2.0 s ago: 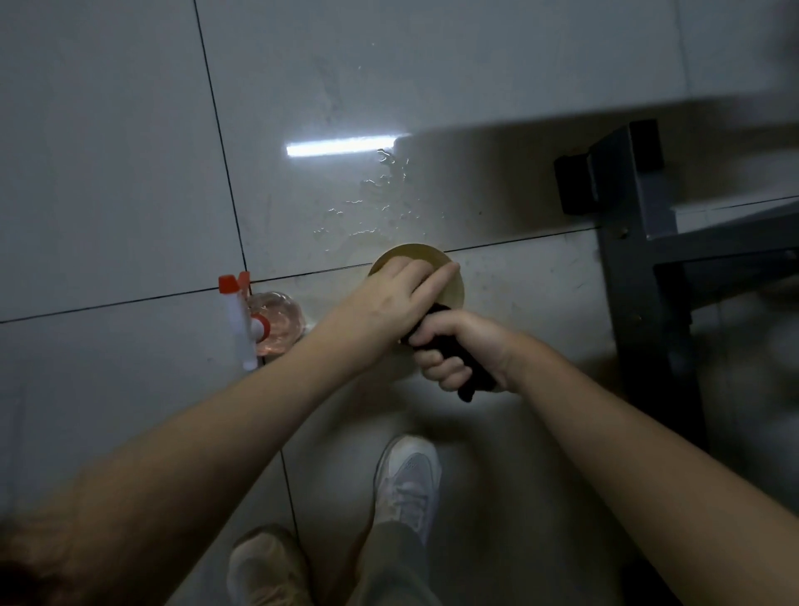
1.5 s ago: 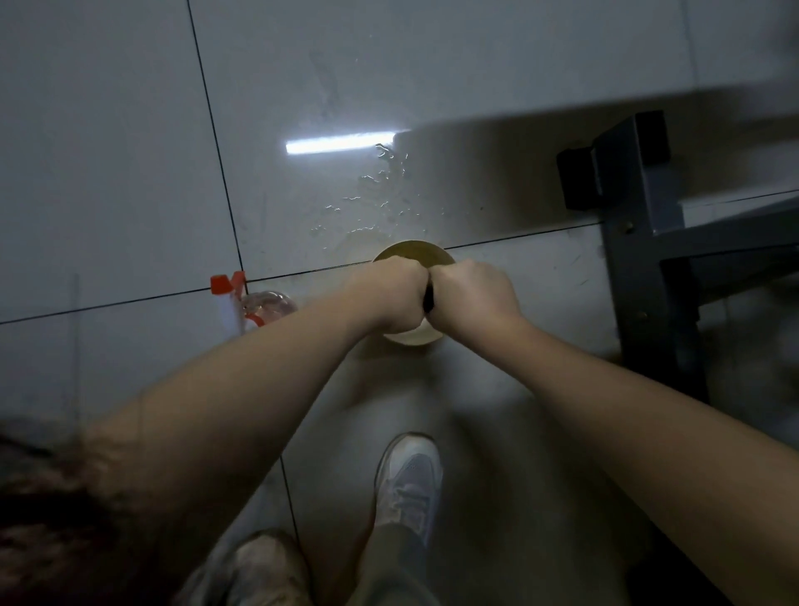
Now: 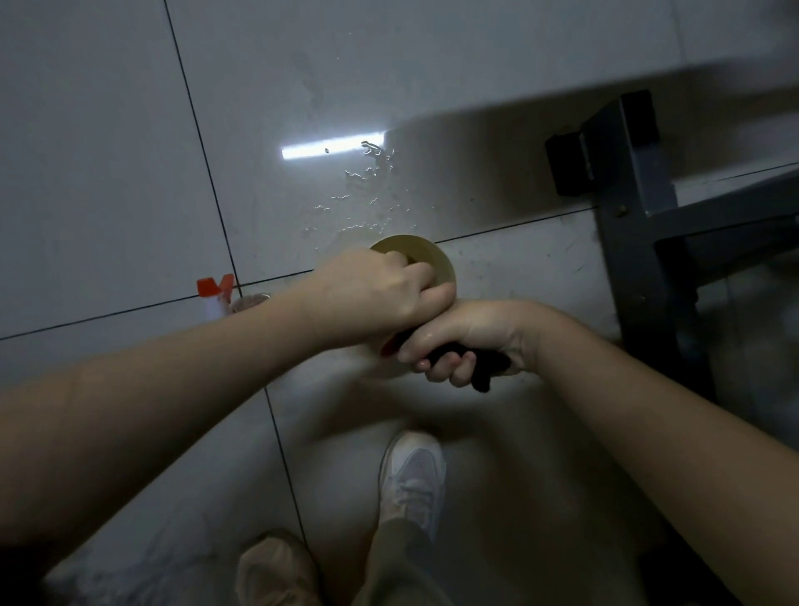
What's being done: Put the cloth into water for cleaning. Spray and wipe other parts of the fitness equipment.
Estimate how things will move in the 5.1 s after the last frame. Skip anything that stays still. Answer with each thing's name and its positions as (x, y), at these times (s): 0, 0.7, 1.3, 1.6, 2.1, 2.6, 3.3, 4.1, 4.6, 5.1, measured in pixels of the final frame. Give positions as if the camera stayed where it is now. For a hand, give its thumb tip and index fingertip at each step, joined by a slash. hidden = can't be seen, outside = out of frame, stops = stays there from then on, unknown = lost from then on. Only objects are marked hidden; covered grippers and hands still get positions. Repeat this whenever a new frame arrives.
dark brown cloth: (439, 351) (423, 298) (424, 307) (429, 295) (424, 285) (408, 317) (423, 331) (496, 385) hidden hidden
pink spray bottle with white and red trigger: (243, 304) (243, 304) (243, 304) (243, 304) (243, 304) (243, 304) (246, 336) outside hidden hidden
left hand: (415, 298)/(417, 292) (426, 338)/(423, 332) (438, 350)/(419, 337) (444, 337)/(425, 318) (425, 310)/(395, 254) (292, 451)/(294, 461) (270, 311)/(253, 281) (293, 510)/(249, 309) unknown
right hand: (402, 362)/(414, 357) (440, 266)/(436, 278) (416, 250)/(415, 265) (428, 249)/(431, 266) (439, 299)/(440, 271) (399, 303)/(415, 297) (410, 325)/(433, 316) (464, 382)/(496, 326) unknown

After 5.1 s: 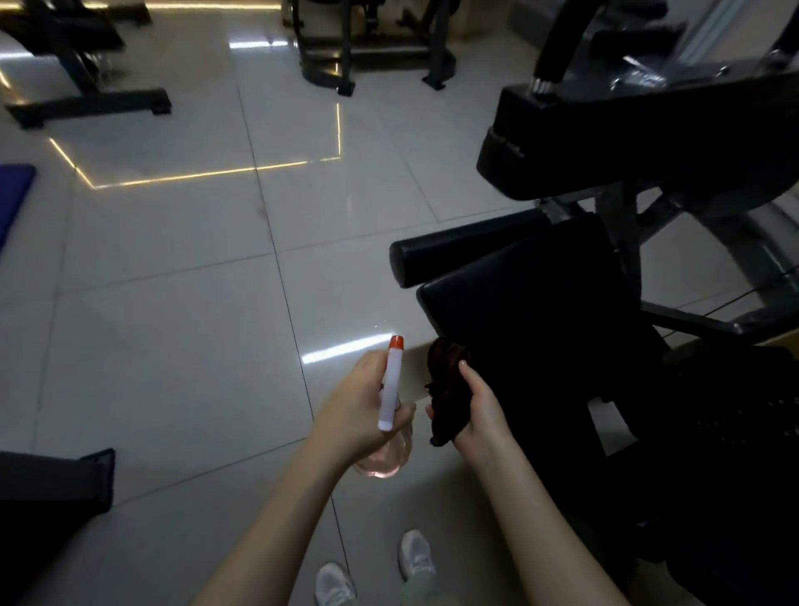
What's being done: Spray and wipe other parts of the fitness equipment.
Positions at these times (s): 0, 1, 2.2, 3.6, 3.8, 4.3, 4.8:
dark brown cloth: (448, 389) (634, 62) (586, 88) outside outside outside outside
pink spray bottle with white and red trigger: (386, 426) (521, 215) (457, 77) (518, 39) (506, 38) (499, 31) (482, 26)
left hand: (418, 396)/(402, 354) (589, 123)/(563, 134) outside/(508, 11) outside outside outside outside
right hand: (454, 367)/(444, 373) (626, 68)/(654, 56) (582, 93)/(591, 79) outside outside outside outside

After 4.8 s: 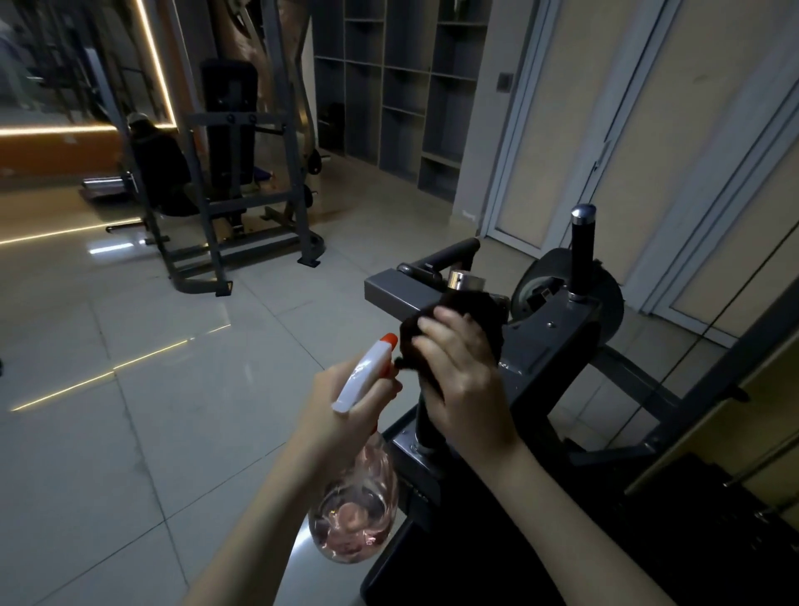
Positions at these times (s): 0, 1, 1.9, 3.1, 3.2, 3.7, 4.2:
dark brown cloth: (457, 319) (409, 405) (457, 416) (463, 417) (465, 395) (461, 400) (451, 397)
pink spray bottle with white and red trigger: (356, 466) (335, 502) (345, 515) (353, 533) (350, 536) (338, 537) (333, 543)
left hand: (399, 376)/(392, 379) (383, 400)/(383, 397) (383, 421)/(386, 421) (406, 444)/(398, 442) (403, 446)/(395, 443) (389, 444)/(384, 442) (385, 453)/(376, 452)
right hand: (425, 353)/(419, 335) (415, 420)/(402, 409) (440, 415)/(444, 398) (465, 413)/(450, 401) (459, 396)/(442, 391) (459, 397)/(451, 393) (438, 398)/(468, 353)

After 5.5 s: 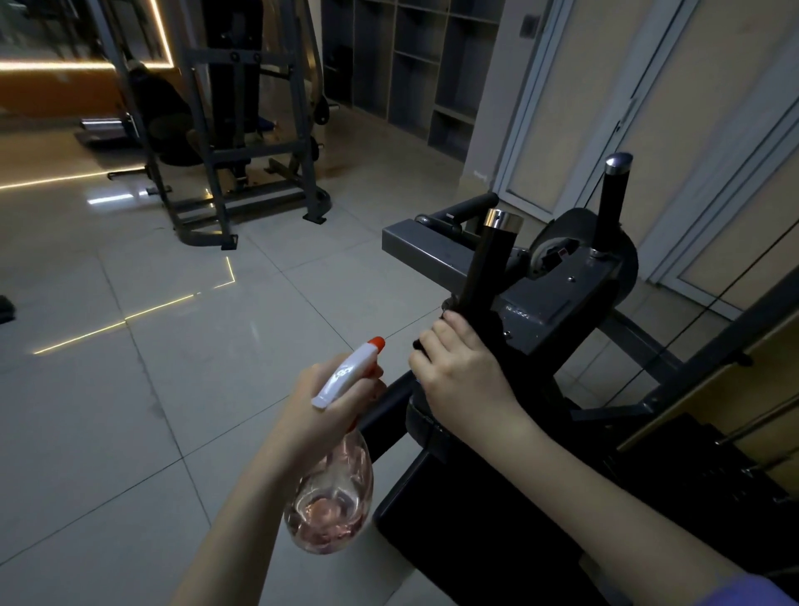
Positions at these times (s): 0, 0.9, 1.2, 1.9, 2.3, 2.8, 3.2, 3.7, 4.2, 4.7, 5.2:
dark brown cloth: (472, 327) (444, 371) (503, 384) (486, 377) (489, 377) (491, 327) (509, 312) (512, 309) (516, 311) (525, 260) (470, 289)
pink spray bottle with white and red trigger: (332, 461) (328, 473) (331, 468) (372, 490) (416, 539) (462, 562) (504, 541) (571, 459) (554, 418) (531, 407) (555, 384)
left hand: (383, 376)/(383, 379) (377, 384)/(366, 392) (381, 384)/(376, 386) (424, 411)/(406, 417) (467, 453)/(454, 441) (517, 467)/(493, 469) (549, 462)/(525, 464) (562, 365)/(559, 385) (532, 322)/(546, 335) (534, 317)/(521, 306) (540, 317)/(567, 300)
right hand: (432, 365)/(430, 365) (434, 398)/(429, 400) (497, 369)/(489, 357) (483, 380)/(472, 361) (482, 380)/(470, 366) (497, 327)/(495, 300) (520, 313)/(519, 300) (520, 308)/(514, 293) (527, 310)/(511, 303) (532, 251)/(529, 233) (465, 275)/(457, 269)

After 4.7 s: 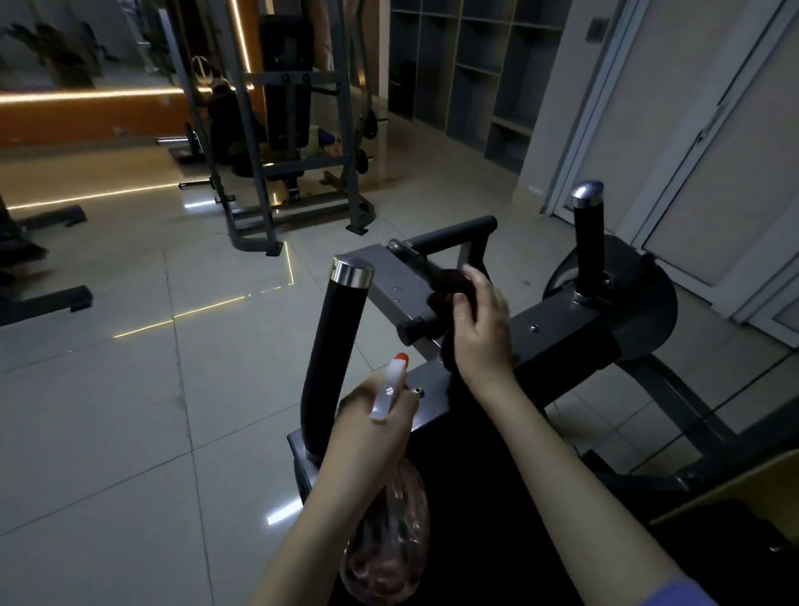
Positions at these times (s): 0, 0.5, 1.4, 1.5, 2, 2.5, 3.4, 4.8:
dark brown cloth: (452, 306) (402, 331) (440, 314) (420, 326) (442, 302) (449, 303) (517, 333) (529, 323)
pink spray bottle with white and red trigger: (387, 497) (392, 481) (391, 481) (392, 479) (392, 483) (393, 485) (458, 390) (487, 314)
left hand: (415, 383)/(417, 364) (412, 386)/(434, 372) (404, 393)/(413, 367) (406, 392)/(417, 378) (407, 391)/(416, 381) (411, 388)/(422, 384) (516, 292)/(491, 307) (573, 236)/(546, 247)
right hand: (457, 296)/(462, 273) (393, 315)/(392, 307) (443, 286)/(441, 278) (412, 301)/(413, 286) (438, 294)/(435, 288) (452, 308)/(445, 284) (514, 346)/(515, 337) (527, 332)/(528, 322)

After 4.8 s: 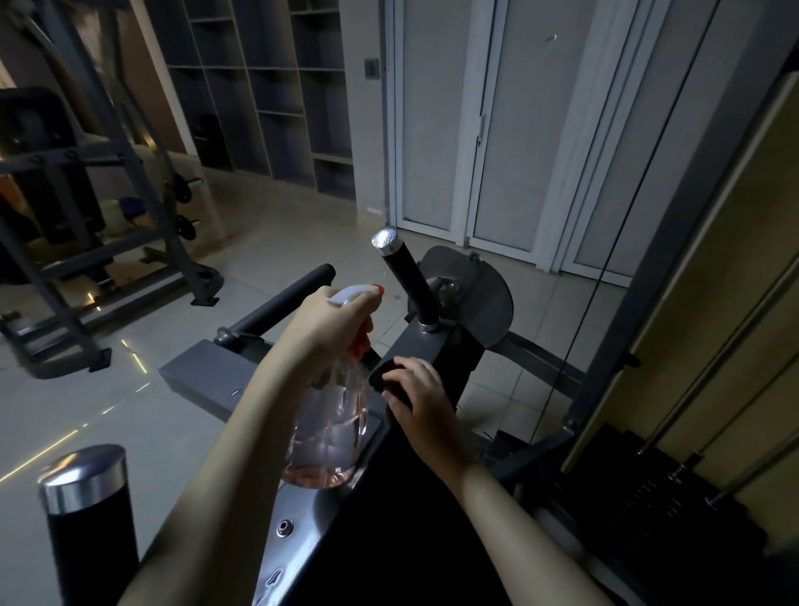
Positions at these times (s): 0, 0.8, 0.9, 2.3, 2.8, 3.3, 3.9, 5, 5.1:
dark brown cloth: (386, 376) (386, 377) (384, 377) (436, 317) (428, 329) (416, 291) (403, 273) (365, 239) (366, 237)
pink spray bottle with white and red trigger: (331, 400) (338, 405) (335, 406) (344, 390) (344, 389) (345, 387) (346, 388) (338, 391) (337, 391)
left hand: (382, 293)/(368, 302) (391, 308)/(378, 323) (387, 307)/(374, 323) (366, 283)/(363, 316) (365, 286)/(356, 321) (366, 284)/(360, 317) (372, 283)/(364, 317) (358, 287)/(344, 319) (355, 287)/(342, 317)
right hand: (387, 388)/(385, 375) (386, 389)/(387, 378) (385, 390)/(385, 378) (439, 304)/(436, 288) (428, 319)/(441, 295) (405, 299)/(427, 264) (383, 279)/(407, 243) (357, 214)/(371, 229) (361, 210)/(371, 229)

